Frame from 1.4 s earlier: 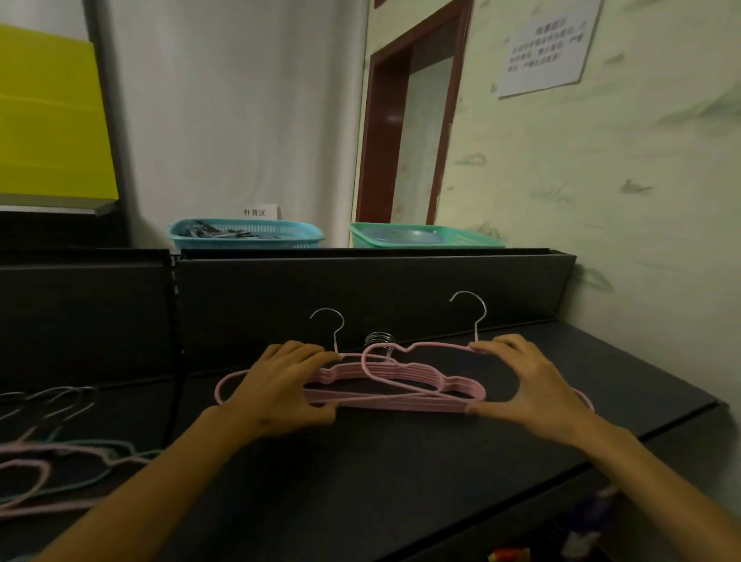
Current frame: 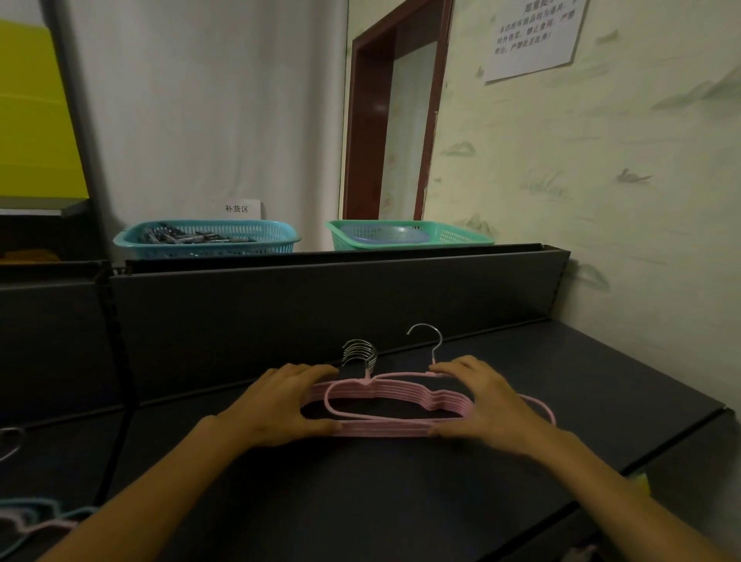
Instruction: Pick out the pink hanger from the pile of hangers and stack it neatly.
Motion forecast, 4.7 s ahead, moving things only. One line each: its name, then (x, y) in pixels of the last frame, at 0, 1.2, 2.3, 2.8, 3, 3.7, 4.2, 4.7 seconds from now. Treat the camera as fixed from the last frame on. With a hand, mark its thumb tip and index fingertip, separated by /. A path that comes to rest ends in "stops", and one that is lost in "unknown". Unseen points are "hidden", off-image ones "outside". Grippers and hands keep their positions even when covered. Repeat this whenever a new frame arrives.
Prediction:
pink hanger: (437, 399) (367, 400) (368, 399) (367, 398) (367, 398) hidden hidden hidden
pink hanger: hidden hidden hidden hidden hidden (47, 489) (47, 489) (83, 473)
left hand: (344, 427)/(341, 361) (315, 428)/(328, 386) (311, 425)/(323, 383) (308, 436)/(318, 380) (284, 430)/(283, 382) outside outside outside
right hand: (426, 428)/(425, 360) (424, 428)/(416, 384) (423, 433)/(414, 387) (415, 428)/(407, 368) (387, 406)/(387, 347) (21, 496)/(46, 406) outside outside

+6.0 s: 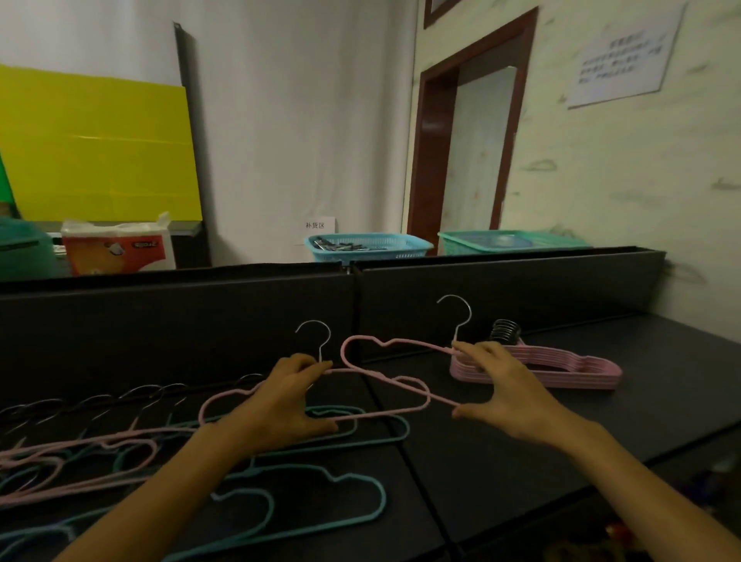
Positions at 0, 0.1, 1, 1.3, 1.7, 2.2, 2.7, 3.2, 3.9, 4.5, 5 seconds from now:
pink hanger: (316, 395) (334, 392) (490, 366) (501, 364) (517, 362) (540, 357) hidden hidden hidden hidden hidden
pink hanger: (449, 374) (463, 374) (586, 344) (597, 341) (593, 349) (541, 362) (499, 368) (497, 366) (510, 364) (515, 362) (523, 360)
left hand: (341, 423)/(337, 353) (370, 413)/(364, 348) (549, 371)/(535, 331) (552, 370)/(538, 333) (557, 370)/(540, 332) (521, 370)/(493, 324) (499, 369)/(478, 327) (503, 371)/(494, 345) (507, 373)/(493, 344) (501, 375)/(490, 347) (496, 376)/(489, 349)
right hand: (451, 411)/(449, 335) (475, 409)/(472, 333) (637, 356)/(630, 307) (645, 353)/(637, 306) (640, 360)/(630, 313) (590, 370)/(572, 327) (545, 374)/(526, 328) (567, 376)/(547, 344) (579, 383)/(559, 352) stops

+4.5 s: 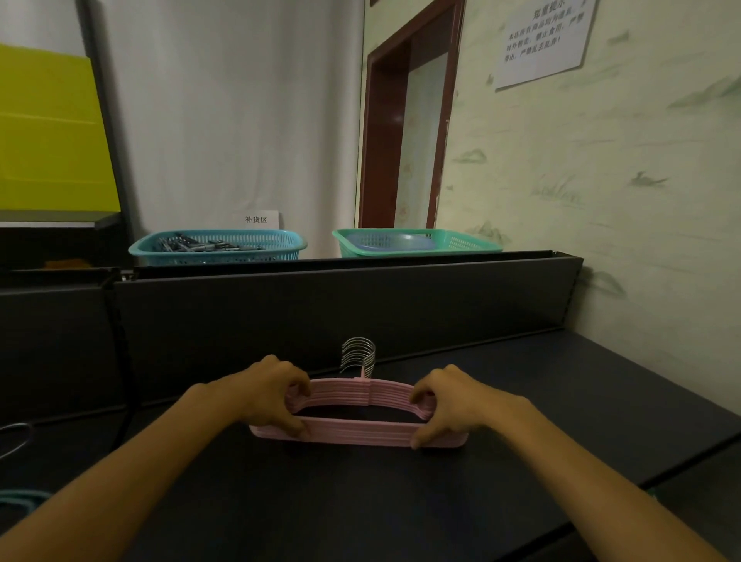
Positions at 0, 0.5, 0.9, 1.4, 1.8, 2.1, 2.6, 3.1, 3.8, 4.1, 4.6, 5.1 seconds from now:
pink hanger: hidden hidden hidden hidden hidden outside outside outside outside outside (25, 443) (254, 413)
pink hanger: hidden hidden hidden hidden hidden outside outside outside (68, 460) (116, 436) (299, 389) (433, 361)
left hand: (307, 429)/(317, 384) (305, 429)/(316, 387) (305, 432)/(320, 380) (121, 476)/(142, 404) outside outside unknown
right hand: (409, 439)/(405, 388) (409, 440)/(406, 393) (409, 444)/(399, 385) (207, 424)/(218, 352) outside outside outside outside outside outside (163, 491)/(161, 358) (412, 423)/(408, 322)

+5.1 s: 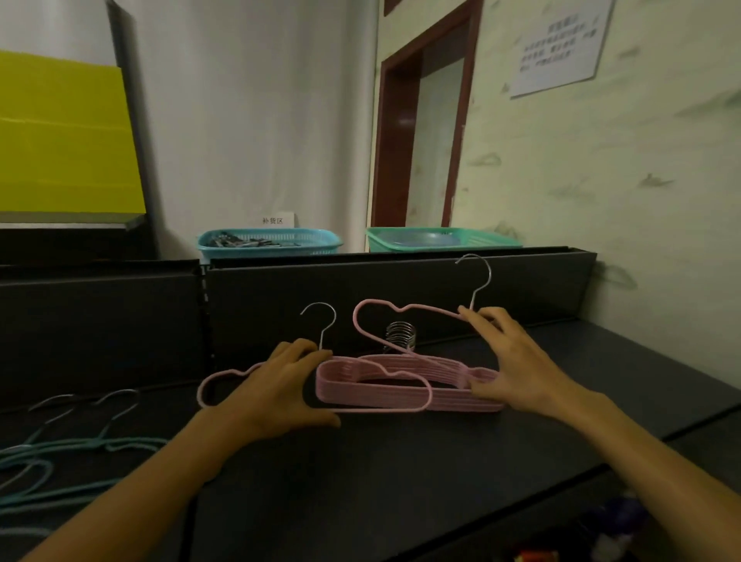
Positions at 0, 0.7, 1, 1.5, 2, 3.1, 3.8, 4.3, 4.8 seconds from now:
pink hanger: (317, 385) (390, 369) (397, 370) (407, 371) (416, 369) hidden hidden hidden hidden
pink hanger: (463, 345) (515, 348) (512, 353) (509, 361) (462, 372) (399, 378) (395, 380) (390, 380) (389, 378)
left hand: (342, 417)/(339, 341) (426, 386)/(411, 335) (434, 388)/(419, 339) (441, 391)/(421, 340) (409, 383)/(378, 331) (371, 384)/(372, 342) (369, 394)/(369, 354) (366, 395)/(368, 358) (357, 393)/(372, 365)
right hand: (464, 384)/(460, 301) (526, 373)/(522, 303) (526, 374)/(522, 306) (524, 384)/(520, 313) (488, 392)/(474, 323) (443, 388)/(428, 329) (461, 395)/(448, 360) (460, 400)/(449, 363) (463, 400)/(448, 369)

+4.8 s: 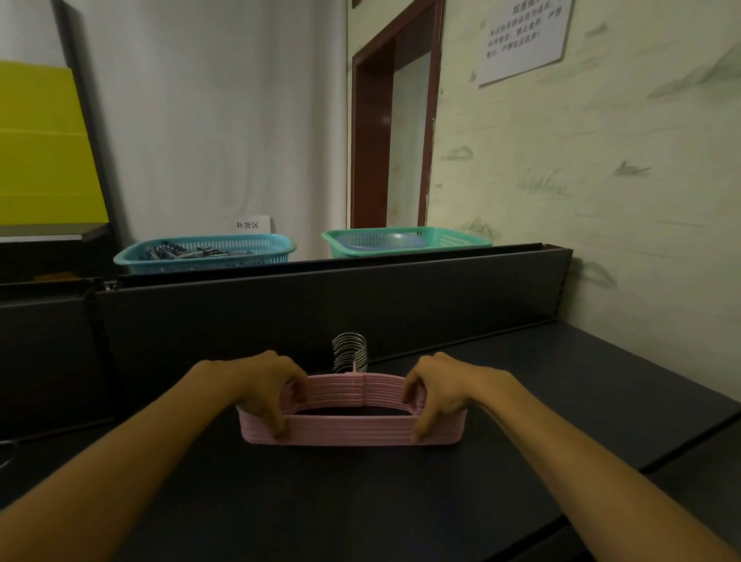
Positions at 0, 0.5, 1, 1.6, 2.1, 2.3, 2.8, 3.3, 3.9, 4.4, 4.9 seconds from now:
left hand: (286, 431)/(310, 393) (287, 431)/(310, 391) (238, 428)/(239, 366) outside unknown
right hand: (411, 433)/(399, 393) (409, 433)/(398, 389) (310, 412)/(314, 338) outside unknown

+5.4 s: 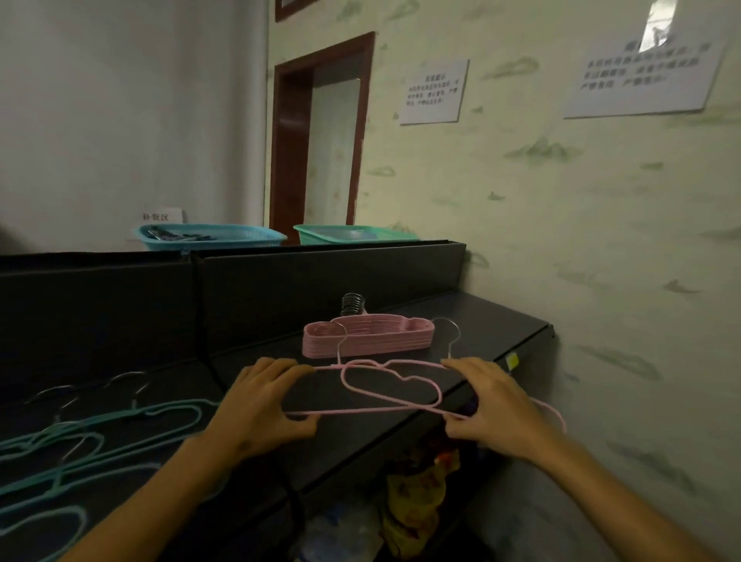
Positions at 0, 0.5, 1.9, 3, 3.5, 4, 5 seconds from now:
pink hanger: (336, 390) (363, 334) (363, 328) hidden hidden hidden hidden
pink hanger: (447, 393) (452, 340) (403, 334) (355, 343) (354, 342) (354, 343) hidden
left hand: (319, 418)/(313, 363) (357, 348)/(348, 313) (365, 333)/(345, 290) (349, 337)/(342, 313) (345, 341)/(341, 320) (343, 341)/(339, 320) (274, 402)/(234, 377)
right hand: (440, 417)/(438, 352) (446, 349)/(447, 304) (411, 334)/(402, 295) (398, 339)/(383, 312) (405, 340)/(394, 318) (405, 338)/(395, 316) (308, 354)/(286, 317)

